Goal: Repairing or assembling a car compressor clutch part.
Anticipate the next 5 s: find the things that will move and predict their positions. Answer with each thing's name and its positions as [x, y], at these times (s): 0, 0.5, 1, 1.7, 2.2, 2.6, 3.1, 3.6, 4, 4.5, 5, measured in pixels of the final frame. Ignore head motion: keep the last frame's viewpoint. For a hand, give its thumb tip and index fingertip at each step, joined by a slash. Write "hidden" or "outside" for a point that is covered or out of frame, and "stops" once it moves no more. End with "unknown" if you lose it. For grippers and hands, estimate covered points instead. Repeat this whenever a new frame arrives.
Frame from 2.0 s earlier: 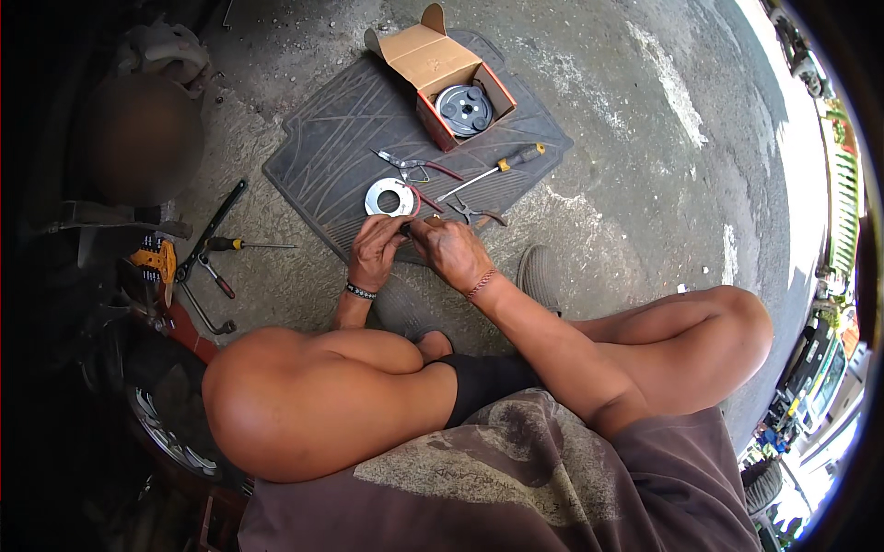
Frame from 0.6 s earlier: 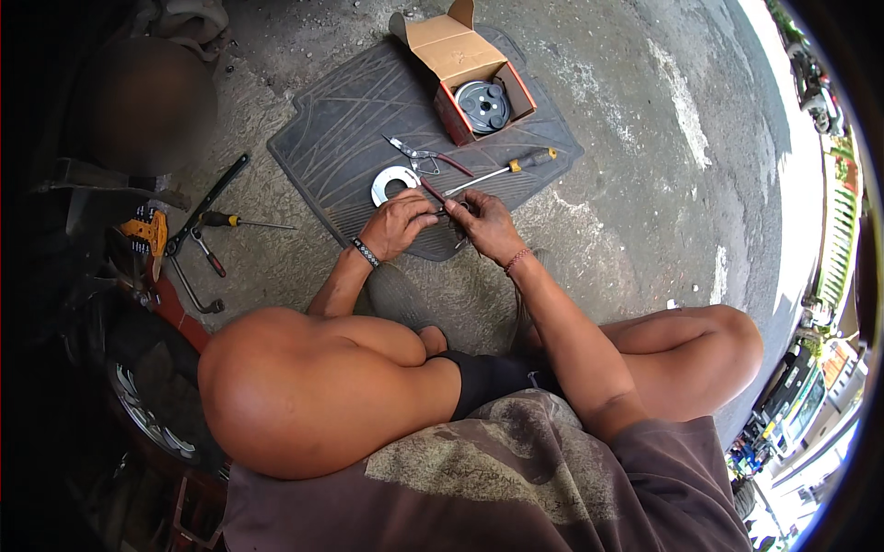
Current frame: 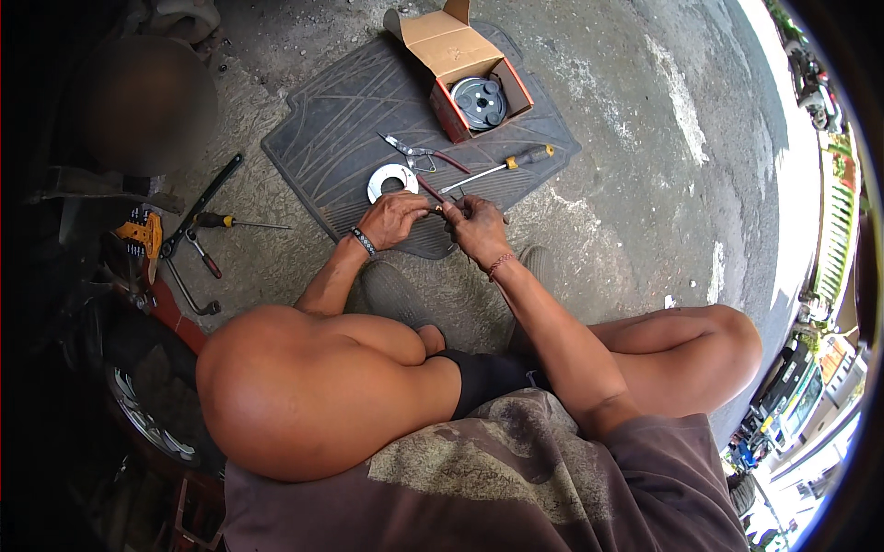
bunch of terminal removal keys: [460, 238] [460, 241] [468, 235] [492, 192] [496, 190] [477, 196] [490, 193] stops
black plastic wire connector: [432, 210] [437, 210] [433, 231] [367, 149] hidden hidden hidden hidden hidden hidden hidden
left hand: [422, 212]/[424, 209] [430, 210]/[433, 204] [418, 233]/[416, 228] [376, 168]/[379, 166] [356, 177]/[359, 162] [318, 170]/[316, 151] outside unknown
right hand: [444, 206]/[454, 214] [453, 202]/[448, 216] [463, 234]/[472, 242] [423, 205]/[428, 179] [433, 178]/[441, 162] [466, 172]/[460, 145] [574, 94]/[575, 86] [539, 97]/[561, 78] [529, 95]/[551, 76] unknown

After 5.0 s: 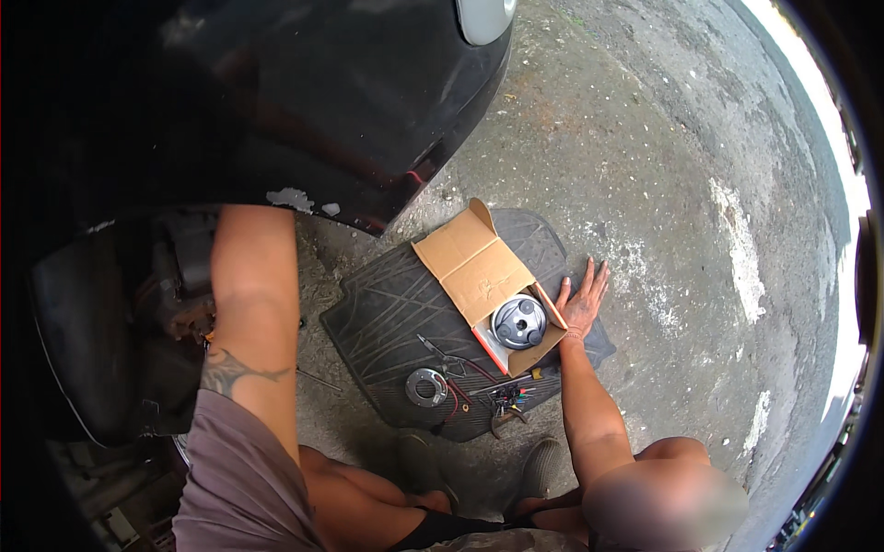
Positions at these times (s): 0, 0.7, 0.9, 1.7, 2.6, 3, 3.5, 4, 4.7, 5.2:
silver clutch coil with red wire: [425, 388] [425, 388] [425, 388] [425, 388] [403, 392] [413, 400] [407, 386] stops
black plastic wire connector: hidden [426, 436] [426, 436] [426, 436] [426, 436] [395, 363] [420, 341] hidden hidden [424, 331]
right hand: [569, 280]/[595, 258] [592, 269]/[618, 252] [498, 296]/[506, 272] [436, 404]/[434, 364] [443, 385]/[447, 366] [439, 379]/[433, 375] [437, 365]/[448, 365] [421, 332]/[421, 313] [409, 324]/[393, 309] [442, 353]/[455, 342]

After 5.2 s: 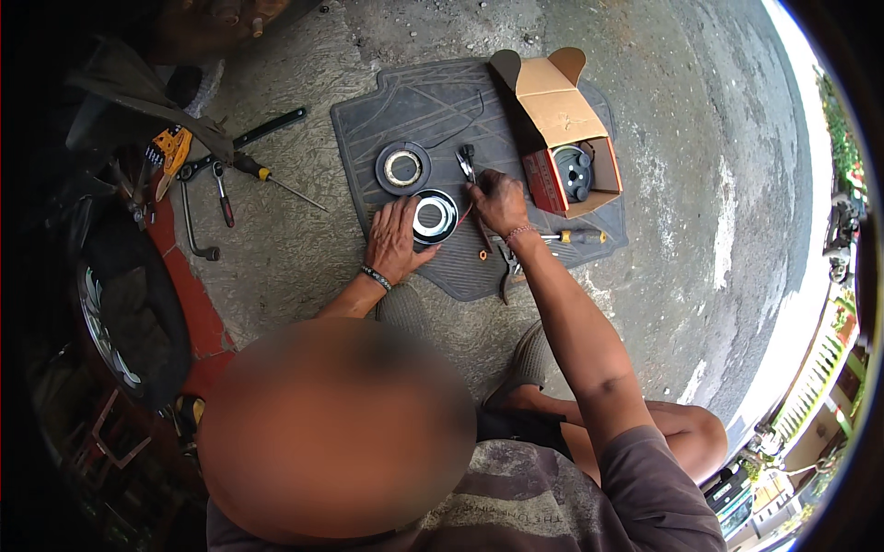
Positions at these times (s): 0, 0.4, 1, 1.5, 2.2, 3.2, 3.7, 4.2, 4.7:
black plastic wire connector: [467, 152] [483, 152] [487, 174] [477, 227] [466, 237] [459, 241] [457, 238] [436, 233] [414, 232]
left hand: [436, 247]/[416, 195] [432, 208]/[423, 175] [469, 198]/[473, 191] [465, 227]/[474, 211] [452, 235]/[458, 221] [458, 251]/[455, 227] [458, 249]/[451, 224] [431, 233]/[441, 220] [402, 227]/[413, 218]
right hand: [467, 189]/[482, 183] [477, 179]/[480, 179] [497, 183]/[498, 173] [476, 242]/[482, 220] [467, 253]/[474, 230] [468, 255]/[468, 231] [465, 250]/[471, 229] [457, 249]/[463, 236] [434, 244]/[440, 236]

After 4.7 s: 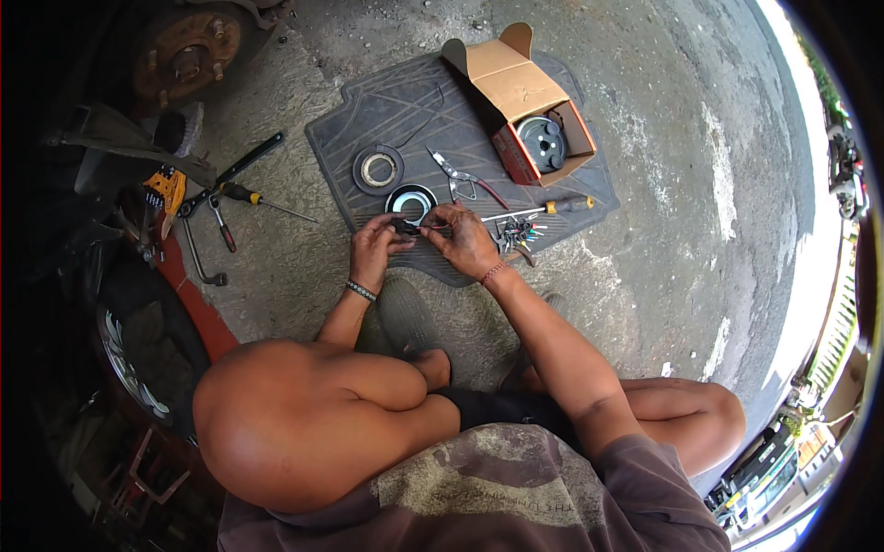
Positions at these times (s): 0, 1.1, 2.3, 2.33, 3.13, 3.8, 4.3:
red-handled needle-nose pliers: hidden hidden hidden hidden [311, 471] [311, 471] [295, 432]
left hand: [392, 223]/[402, 214] [400, 231]/[416, 224] [416, 232]/[414, 216] [407, 234]/[406, 218] [328, 402]/[315, 401] [328, 484]/[311, 489] [294, 432]/[300, 433]
right hand: [424, 234]/[429, 226] [425, 231]/[429, 216] [477, 206]/[495, 174] [477, 206]/[495, 172] [362, 178]/[370, 170] [390, 232]/[383, 225] [346, 284]/[346, 241]

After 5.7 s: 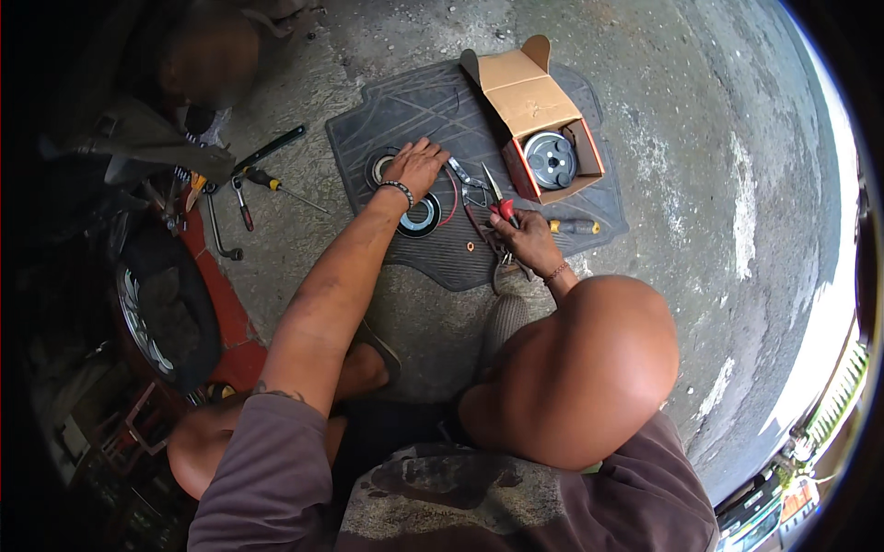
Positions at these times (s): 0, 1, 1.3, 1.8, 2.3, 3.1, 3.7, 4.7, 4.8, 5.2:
red-handled needle-nose pliers: [504, 207] [466, 237] [468, 240] [466, 250] [465, 248] [463, 245] [461, 241] [471, 239] [471, 236] [464, 238]
left hand: [432, 172]/[446, 154] [436, 217]/[422, 206] [437, 219]/[432, 214] [433, 224]/[432, 227] [430, 216]/[436, 227] [428, 216]/[435, 226] [439, 217]/[427, 204] [440, 211]/[430, 207] [437, 210]/[427, 205] [431, 199]/[427, 211]
right hand: [492, 219]/[496, 223] [457, 254]/[472, 247] [464, 250]/[479, 241] [458, 263]/[467, 260] [453, 268]/[458, 270] [450, 260]/[458, 267] [451, 256]/[460, 257] [455, 252]/[465, 261] [458, 249]/[469, 255] [451, 249]/[463, 255]

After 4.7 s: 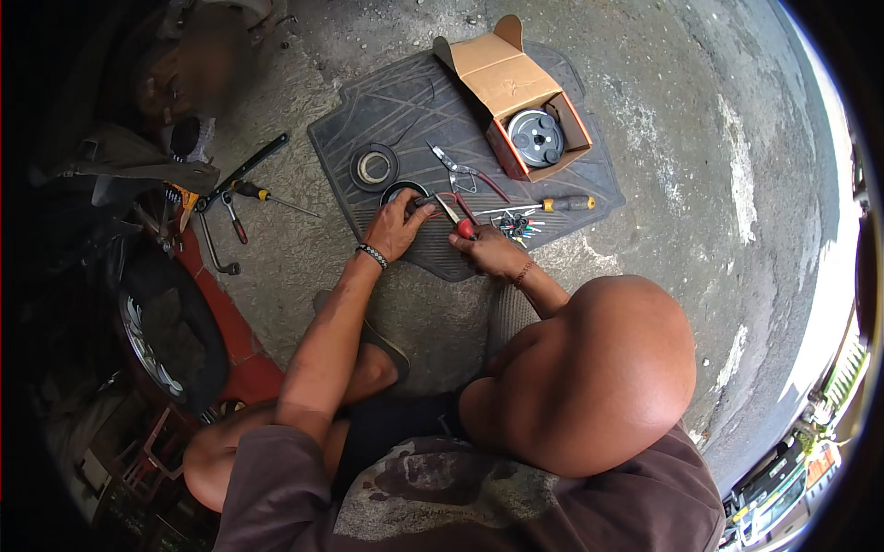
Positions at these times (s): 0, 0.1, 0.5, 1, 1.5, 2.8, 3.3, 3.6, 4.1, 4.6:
red-handled needle-nose pliers: [464, 226] [464, 224] [456, 226] [450, 230] [452, 228] [459, 242] [465, 246] [499, 254] [503, 262] [498, 262]
black plastic wire connector: [418, 203] [417, 202] [414, 196] [410, 194] [408, 206] [412, 208] [416, 211] [442, 214] [465, 214] [456, 211]
left hand: [428, 201]/[419, 198] [425, 200]/[415, 197] [417, 190]/[416, 203] [410, 189]/[405, 199] [413, 195]/[407, 216] [423, 214]/[419, 201] [422, 219]/[418, 202] [452, 220]/[455, 200] [466, 220]/[471, 203] [464, 222]/[461, 202]
right hand: [449, 242]/[460, 250] [452, 238]/[464, 243] [443, 238]/[458, 244] [439, 239]/[454, 237] [445, 240]/[457, 231] [452, 258]/[465, 258] [456, 261]/[472, 256] [488, 267]/[495, 259] [498, 267]/[486, 283] [497, 260]/[483, 280]

